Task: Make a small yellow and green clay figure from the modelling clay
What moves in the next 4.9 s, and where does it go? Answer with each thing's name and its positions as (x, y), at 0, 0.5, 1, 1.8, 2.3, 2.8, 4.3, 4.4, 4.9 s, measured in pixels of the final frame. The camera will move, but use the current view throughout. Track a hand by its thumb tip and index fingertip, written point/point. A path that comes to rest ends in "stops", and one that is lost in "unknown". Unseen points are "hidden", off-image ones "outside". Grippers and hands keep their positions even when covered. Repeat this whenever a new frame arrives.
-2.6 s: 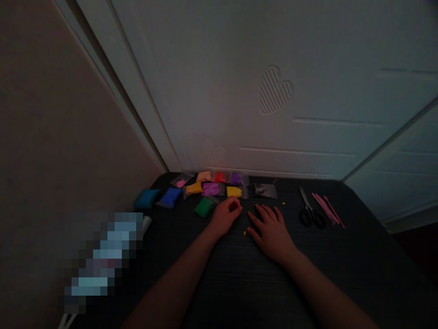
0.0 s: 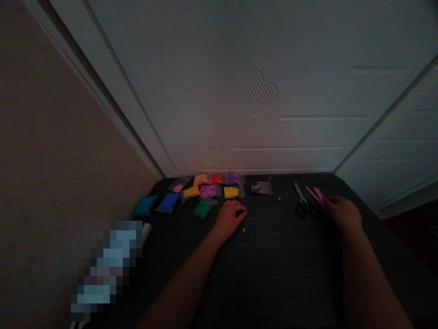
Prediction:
pink plastic clay knife: (320, 195) (322, 198) (317, 195) (258, 205) (251, 213) (249, 213) (264, 207) stops
left hand: (246, 213)/(248, 211) (246, 213)/(247, 210) (245, 213)/(247, 210) (243, 212)/(245, 211) (242, 211)/(246, 211) (241, 211)/(245, 211) (236, 206)/(237, 204) stops
right hand: (324, 200)/(324, 201) (324, 203)/(325, 204) (322, 202)/(323, 204) (265, 212)/(260, 205) (259, 224)/(250, 212) (258, 225)/(250, 215) (275, 208)/(271, 206) stops

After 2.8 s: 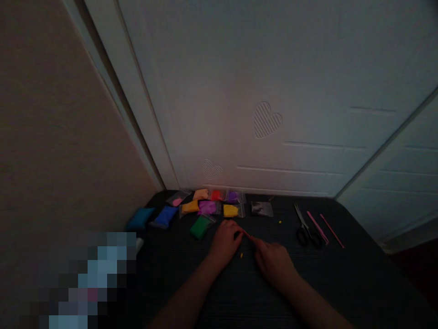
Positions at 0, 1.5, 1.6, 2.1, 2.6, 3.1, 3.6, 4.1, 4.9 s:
pink plastic clay knife: (250, 237) (266, 231) stops
left hand: (241, 233)/(245, 233) (236, 227)/(237, 225) (236, 227)/(238, 225) (235, 224)/(238, 221) (238, 226)/(235, 228) (235, 223)/(237, 217) (239, 228)/(235, 226) (232, 221)/(234, 220) (233, 224)/(233, 220)
right hand: (258, 251)/(250, 238) (277, 233)/(273, 230) stops

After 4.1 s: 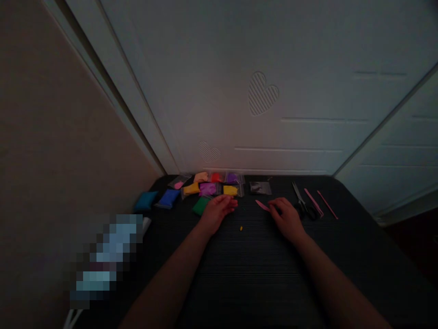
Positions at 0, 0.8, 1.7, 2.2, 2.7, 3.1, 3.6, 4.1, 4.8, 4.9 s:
left hand: (230, 199)/(232, 198) (231, 201)/(231, 198) (235, 204)/(237, 198) (241, 210)/(239, 203) (253, 222)/(253, 221) (249, 215)/(252, 215) (236, 201)/(239, 200) (244, 211)/(246, 211) (238, 204)/(240, 204) (238, 204)/(239, 205)
right hand: (273, 207)/(268, 205) (273, 207)/(267, 205) (270, 208)/(265, 205) (255, 216)/(252, 212) (264, 210)/(260, 209) (261, 216)/(257, 213) (252, 223)/(251, 220) (259, 216)/(257, 213) stops

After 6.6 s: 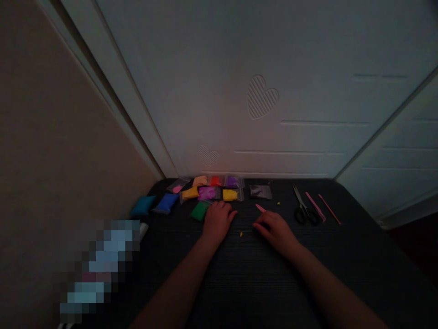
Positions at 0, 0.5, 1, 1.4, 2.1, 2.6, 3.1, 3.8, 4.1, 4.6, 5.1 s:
right hand: (257, 226)/(257, 226) (255, 227)/(253, 225) (255, 226)/(254, 223) (256, 226)/(254, 223) (253, 230)/(253, 225) (258, 239)/(252, 226) (257, 241)/(250, 230) (258, 238)/(252, 226) (258, 239)/(252, 227) (260, 236)/(252, 224) (259, 236)/(255, 221)

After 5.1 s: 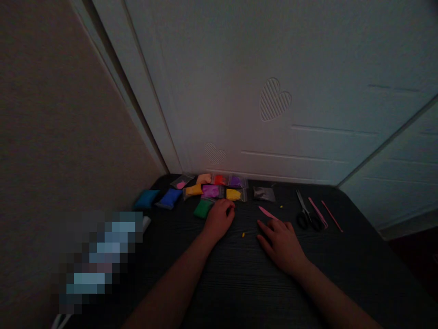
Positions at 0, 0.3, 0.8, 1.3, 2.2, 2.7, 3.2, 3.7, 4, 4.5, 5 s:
left hand: (232, 211)/(236, 209) (232, 210)/(236, 209) (232, 211)/(236, 210) (233, 211)/(236, 211) (232, 211)/(235, 211) (232, 211)/(234, 211) (232, 212)/(234, 211) (233, 211)/(234, 211) (233, 211)/(235, 210) (256, 225)/(261, 222) (256, 224)/(258, 225)
right hand: (262, 238)/(258, 223) (261, 239)/(259, 222) (259, 246)/(256, 226) (259, 247)/(255, 227) (259, 249)/(254, 229) (259, 247)/(256, 226) (260, 246)/(257, 225) (259, 249)/(254, 229) (265, 238)/(261, 220) (276, 223)/(274, 216) (276, 222)/(275, 221)

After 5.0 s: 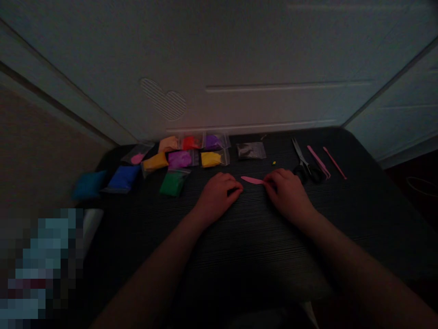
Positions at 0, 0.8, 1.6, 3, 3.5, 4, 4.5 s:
pink plastic clay knife: (256, 181) (249, 188) (248, 191) (253, 179) stops
tiny pinch of modelling clay: hidden (234, 179) (238, 183) (235, 182) (239, 189) (232, 181) (227, 170)
left hand: (241, 191)/(244, 191) (232, 183)/(235, 182) (231, 185)/(241, 182) (234, 186)/(236, 183) (239, 189)/(241, 188) (231, 182)/(231, 181) (223, 179)/(228, 169)
right hand: (267, 183)/(265, 182) (260, 200)/(248, 187) (258, 204)/(246, 190) (264, 194)/(255, 180) (268, 186)/(262, 178) stops

